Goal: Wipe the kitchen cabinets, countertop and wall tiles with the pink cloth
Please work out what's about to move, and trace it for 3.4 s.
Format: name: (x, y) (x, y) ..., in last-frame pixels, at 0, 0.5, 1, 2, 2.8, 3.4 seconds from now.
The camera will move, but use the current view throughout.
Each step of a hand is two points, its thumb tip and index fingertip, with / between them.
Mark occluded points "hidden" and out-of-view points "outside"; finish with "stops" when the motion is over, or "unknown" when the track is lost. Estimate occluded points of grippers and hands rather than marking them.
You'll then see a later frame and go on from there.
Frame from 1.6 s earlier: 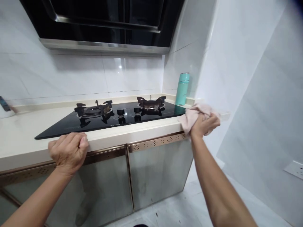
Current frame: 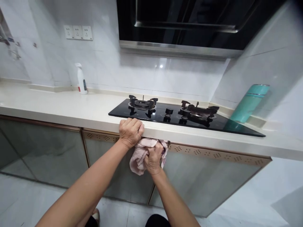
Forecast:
pink cloth: (146, 154) (167, 129) (152, 132) (197, 136) (208, 138) (254, 140)
right hand: (148, 152)/(147, 149) (166, 117)/(161, 113) (144, 137)/(144, 119) (187, 127)/(193, 129) (213, 132)/(217, 132) (234, 144)/(249, 138)

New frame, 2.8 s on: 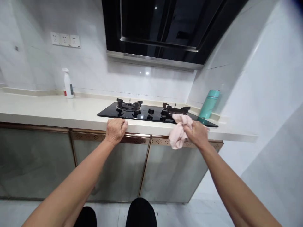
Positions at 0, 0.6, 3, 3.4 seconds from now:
pink cloth: (181, 131) (210, 130) (68, 123) (68, 125)
left hand: (127, 122)/(126, 124) (129, 122)/(126, 124) (69, 116)/(70, 113) (72, 117)/(73, 113)
right hand: (184, 126)/(187, 126) (198, 134)/(207, 129) (153, 121)/(153, 121) (152, 120)/(152, 120)

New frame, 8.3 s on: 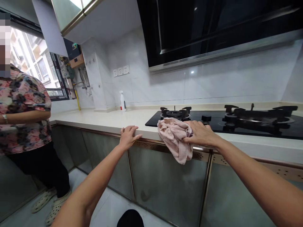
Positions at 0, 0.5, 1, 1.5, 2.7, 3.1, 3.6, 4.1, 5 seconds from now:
pink cloth: (176, 137) (176, 138) (177, 138) (176, 138) (121, 133) (142, 134) (194, 115) (176, 119) hidden
left hand: (141, 133)/(139, 128) (141, 133)/(139, 129) (141, 134)/(139, 129) (144, 135)/(139, 130) (159, 176)/(158, 170) (144, 167)/(144, 162) (141, 121)/(140, 121) (143, 121)/(142, 123) (142, 121)/(141, 123)
right hand: (184, 138)/(182, 127) (184, 138)/(182, 126) (184, 138)/(183, 126) (183, 138)/(183, 126) (118, 134)/(117, 125) (148, 134)/(146, 127) (197, 111)/(205, 97) (167, 121)/(177, 113) unknown

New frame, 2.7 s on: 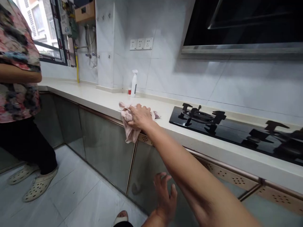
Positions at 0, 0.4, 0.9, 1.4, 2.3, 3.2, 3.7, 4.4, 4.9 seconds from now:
pink cloth: (134, 122) (167, 131) (263, 125) (216, 122) hidden outside outside outside outside
left hand: (172, 186)/(172, 178) (161, 176)/(162, 169) (165, 113)/(162, 112) (168, 114)/(163, 116) (167, 113)/(161, 115) (168, 112)/(161, 114) (169, 113)/(161, 114) (166, 110)/(157, 112) (191, 116)/(183, 115)
right hand: (129, 123)/(130, 110) (177, 134)/(173, 123) (276, 120)/(298, 102) (204, 122)/(216, 114) unknown

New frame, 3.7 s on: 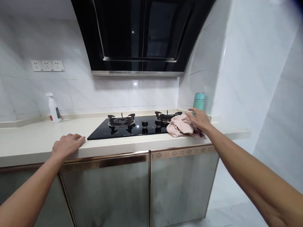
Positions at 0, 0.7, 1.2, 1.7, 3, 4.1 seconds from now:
pink cloth: (184, 125) (192, 128) (198, 130) (158, 140) hidden (149, 153)
left hand: (84, 136)/(81, 138) (83, 134)/(80, 137) (98, 134)/(96, 134) (153, 156)/(156, 135) unknown

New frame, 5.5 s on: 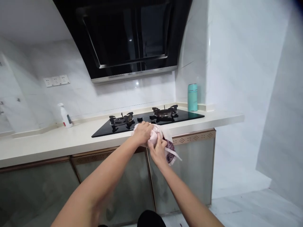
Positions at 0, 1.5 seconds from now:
pink cloth: (157, 139) (147, 137)
left hand: (150, 132)/(152, 129) (124, 132)/(123, 134)
right hand: (150, 142)/(159, 134) (139, 145)/(137, 133)

